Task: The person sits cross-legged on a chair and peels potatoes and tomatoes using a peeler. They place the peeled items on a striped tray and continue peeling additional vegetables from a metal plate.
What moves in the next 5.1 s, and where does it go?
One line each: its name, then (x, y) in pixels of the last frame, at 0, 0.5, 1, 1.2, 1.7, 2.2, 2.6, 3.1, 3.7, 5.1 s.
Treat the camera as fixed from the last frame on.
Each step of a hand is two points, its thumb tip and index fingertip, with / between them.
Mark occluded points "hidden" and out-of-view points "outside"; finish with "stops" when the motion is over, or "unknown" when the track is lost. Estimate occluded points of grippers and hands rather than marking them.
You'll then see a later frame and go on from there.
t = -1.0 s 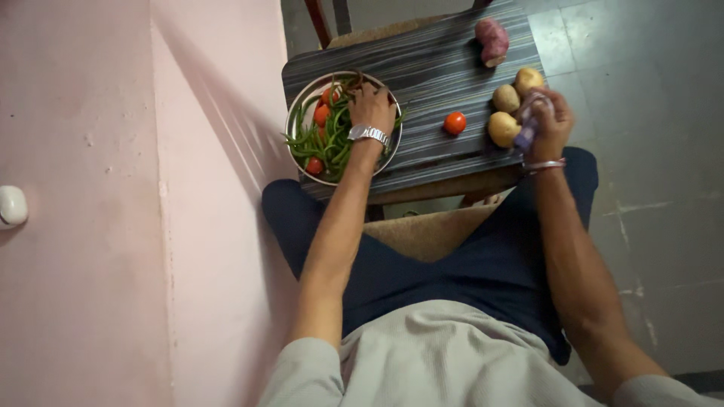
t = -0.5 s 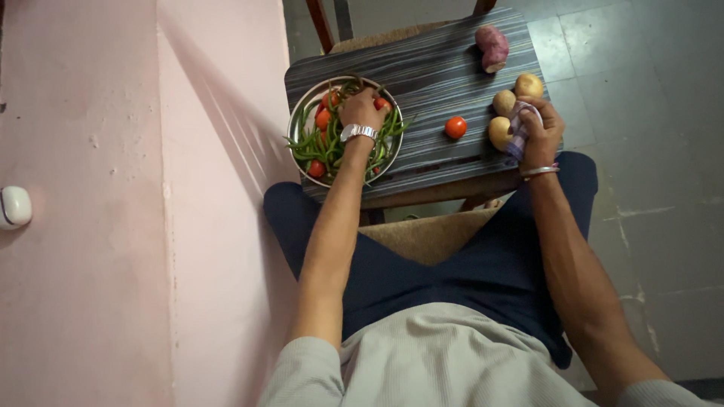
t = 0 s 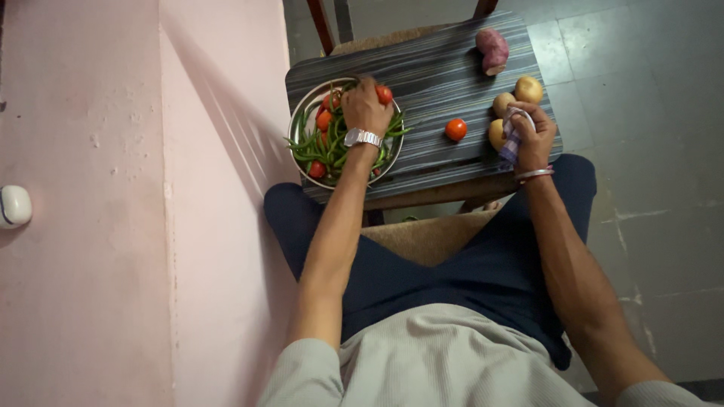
red tomato: (384, 95) (420, 140) (419, 158) (422, 157) (417, 155) (421, 157) (420, 154) (418, 163) (411, 167) (409, 162)
purple and white cloth: (512, 136) (491, 141) (440, 162) (443, 159) (436, 162) (435, 161) (438, 161) (435, 164) (426, 172) (422, 179)
left hand: (390, 103)/(375, 85) (421, 140)/(423, 133) (407, 146)/(426, 146) (410, 150)/(426, 145) (416, 151)/(411, 149) (418, 151)/(421, 140) (411, 151)/(420, 144) (407, 147)/(417, 161) (398, 146)/(412, 163) (392, 145)/(412, 157)
right hand: (516, 115)/(510, 105) (486, 127)/(484, 119) (428, 159)/(427, 148) (433, 154)/(432, 144) (426, 160)/(426, 149) (424, 158)/(425, 146) (427, 157)/(428, 146) (424, 161)/(423, 151) (417, 171)/(414, 159) (412, 180)/(409, 169)

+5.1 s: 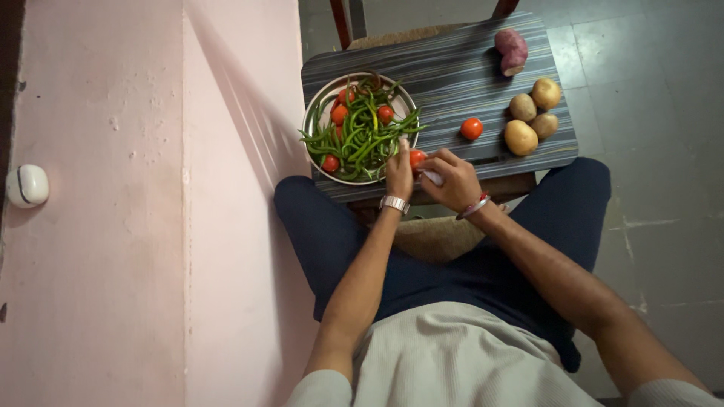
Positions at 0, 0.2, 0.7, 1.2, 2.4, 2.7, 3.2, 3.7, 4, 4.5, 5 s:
red tomato: (417, 161) (417, 163) (415, 160) (416, 156) (425, 148) (431, 148) (428, 149) (427, 153) (422, 155) (424, 159) (425, 162)
purple and white cloth: (433, 176) (436, 171) (437, 174) (436, 174) (439, 170) (451, 159) (442, 167) (447, 164) (441, 172) stops
left hand: (401, 142)/(421, 156) (404, 142)/(418, 156) (398, 142)/(419, 156) (397, 141)/(422, 151) (418, 146)/(426, 142) (429, 151)/(434, 144) (415, 145)/(430, 152) (413, 147)/(428, 148) (408, 147)/(422, 151) (410, 150)/(433, 152) (412, 145)/(432, 159)
right hand: (423, 177)/(421, 166) (428, 170)/(427, 160) (427, 172)/(425, 163) (427, 173)/(424, 162) (428, 165)/(429, 153) (440, 152)/(441, 141) (429, 162)/(431, 151) (438, 158)/(439, 147) (429, 170)/(429, 156) stops

